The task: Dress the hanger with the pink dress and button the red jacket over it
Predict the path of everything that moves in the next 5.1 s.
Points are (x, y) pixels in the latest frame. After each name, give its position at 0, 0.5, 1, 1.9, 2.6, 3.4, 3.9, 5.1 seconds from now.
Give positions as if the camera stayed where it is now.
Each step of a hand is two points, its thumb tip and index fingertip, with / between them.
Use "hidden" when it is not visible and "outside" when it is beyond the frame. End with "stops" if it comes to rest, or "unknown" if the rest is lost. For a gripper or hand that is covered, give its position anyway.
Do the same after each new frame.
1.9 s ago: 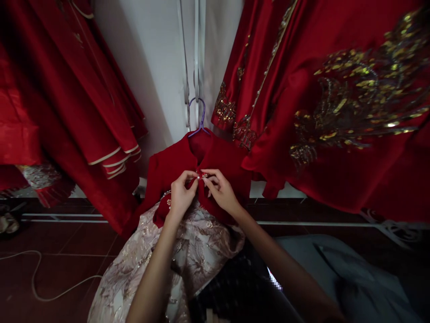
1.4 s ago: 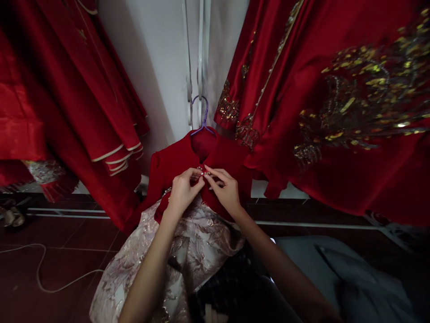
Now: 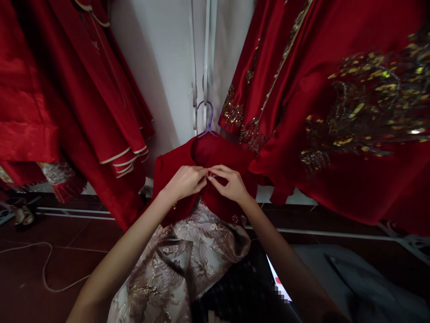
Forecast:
left hand: (207, 179)/(208, 181) (202, 205)/(200, 184) (194, 184)/(193, 190) (187, 195)/(189, 190) (185, 191)/(184, 186) (183, 190)/(183, 187) (182, 209)/(189, 201) (188, 210)/(189, 207)
right hand: (212, 178)/(205, 170) (211, 186)/(215, 173) (214, 199)/(207, 182) (206, 195)/(200, 186) (190, 187)/(187, 182) (189, 185)/(186, 180) (219, 198)/(217, 198) (193, 199)/(195, 199)

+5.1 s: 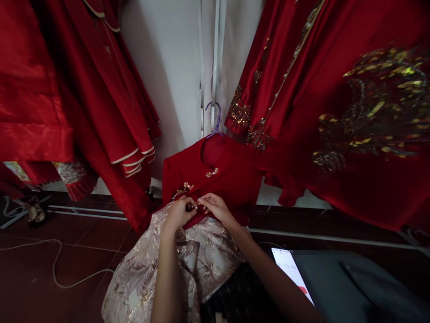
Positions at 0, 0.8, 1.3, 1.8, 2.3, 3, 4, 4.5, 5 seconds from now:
left hand: (194, 210)/(196, 208) (195, 209)/(196, 207) (196, 210)/(196, 208) (195, 209)/(195, 207) (193, 211)/(193, 207) (198, 209)/(193, 207) (195, 207)/(193, 207) (197, 209)/(194, 208) (190, 190)/(190, 192)

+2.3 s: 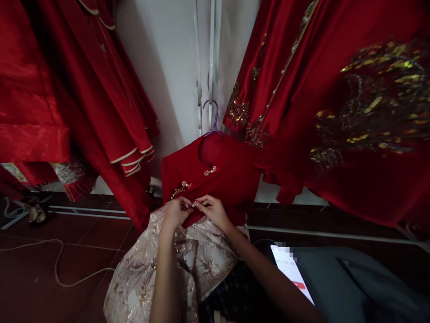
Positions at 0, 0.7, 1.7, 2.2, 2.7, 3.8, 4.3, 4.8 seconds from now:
left hand: (192, 210)/(192, 205) (197, 207)/(192, 206) (194, 205)/(192, 206) (196, 207)/(193, 207) (188, 189)/(188, 190) (190, 184)/(191, 183) (191, 186)/(192, 186) (214, 174)/(213, 171)

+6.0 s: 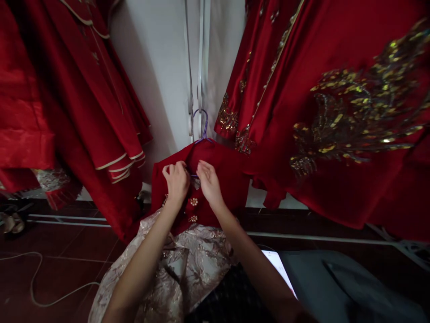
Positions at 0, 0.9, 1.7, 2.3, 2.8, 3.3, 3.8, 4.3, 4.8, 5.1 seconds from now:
red jacket with flower buttons: (197, 183) (161, 207) (156, 217) stops
pink brocade dress: (180, 264) (193, 242) (197, 243) (193, 245) (199, 244) (196, 244) (201, 246) (195, 242) stops
left hand: (183, 172)/(183, 166) (149, 196)/(153, 196) (175, 162)/(172, 169) (161, 191)/(156, 198) (215, 187)/(215, 186) (211, 194)/(212, 193) (225, 187)/(229, 186) (165, 181)/(165, 183) (162, 177)/(162, 177) (159, 178)/(160, 177)
right hand: (202, 167)/(202, 163) (240, 165)/(245, 172) (244, 161)/(243, 161) (259, 191)/(258, 191) (263, 156)/(264, 155) (284, 156)/(284, 156) (247, 150)/(244, 148) (246, 151)/(248, 151) stops

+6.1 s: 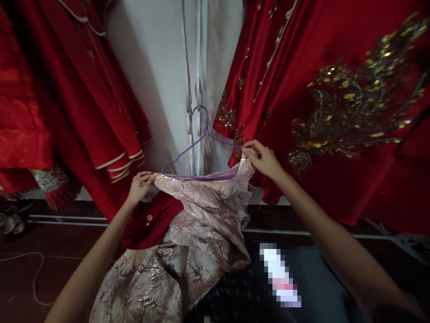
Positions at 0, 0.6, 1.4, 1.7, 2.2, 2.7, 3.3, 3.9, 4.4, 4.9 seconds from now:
red jacket with flower buttons: (153, 219) (153, 219) (149, 203) (169, 197) (162, 195) (156, 196) (157, 197) (182, 167) (200, 167) (206, 166)
left hand: (154, 178)/(156, 177) (169, 188)/(166, 169) (156, 161)/(155, 166) (188, 147)/(185, 147) (177, 158)/(178, 162) (174, 152)/(181, 156) (177, 157)/(174, 161) (180, 159)/(175, 163) (182, 161)/(177, 166) (182, 164)/(179, 167)
right hand: (244, 151)/(243, 149) (242, 154)/(243, 151) (241, 154)/(241, 154) (240, 157)/(244, 160) (209, 172)/(217, 173) (191, 171)/(182, 173) (202, 171)/(194, 172) (220, 148)/(214, 140) (282, 150)/(277, 149) (253, 169)/(247, 169)

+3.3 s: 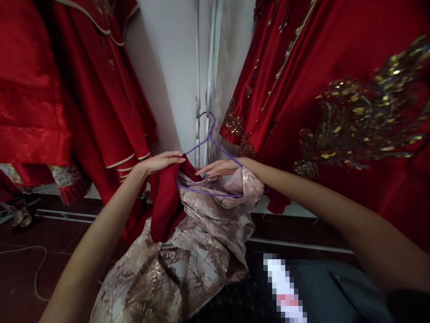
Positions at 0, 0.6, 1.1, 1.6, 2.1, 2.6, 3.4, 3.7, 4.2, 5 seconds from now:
red jacket with flower buttons: (166, 197) (189, 170) (207, 171) (214, 170) (213, 173) (208, 171) (210, 179) stops
left hand: (186, 160)/(182, 163) (188, 162)/(182, 166) (189, 164)/(185, 169) (190, 167)/(186, 170) (191, 169)/(190, 172) (182, 180)/(180, 175) (209, 190)/(207, 180) (206, 188)/(201, 182) (202, 194)/(206, 187) (208, 193)/(208, 191)
right hand: (209, 175)/(201, 176) (227, 153)/(222, 145) (290, 158)/(284, 157) (260, 175)/(254, 175) (234, 179)/(233, 175) (230, 192)/(225, 187) (218, 190)/(214, 183) (215, 190)/(212, 182) (211, 186)/(208, 179) (211, 189)/(208, 179)

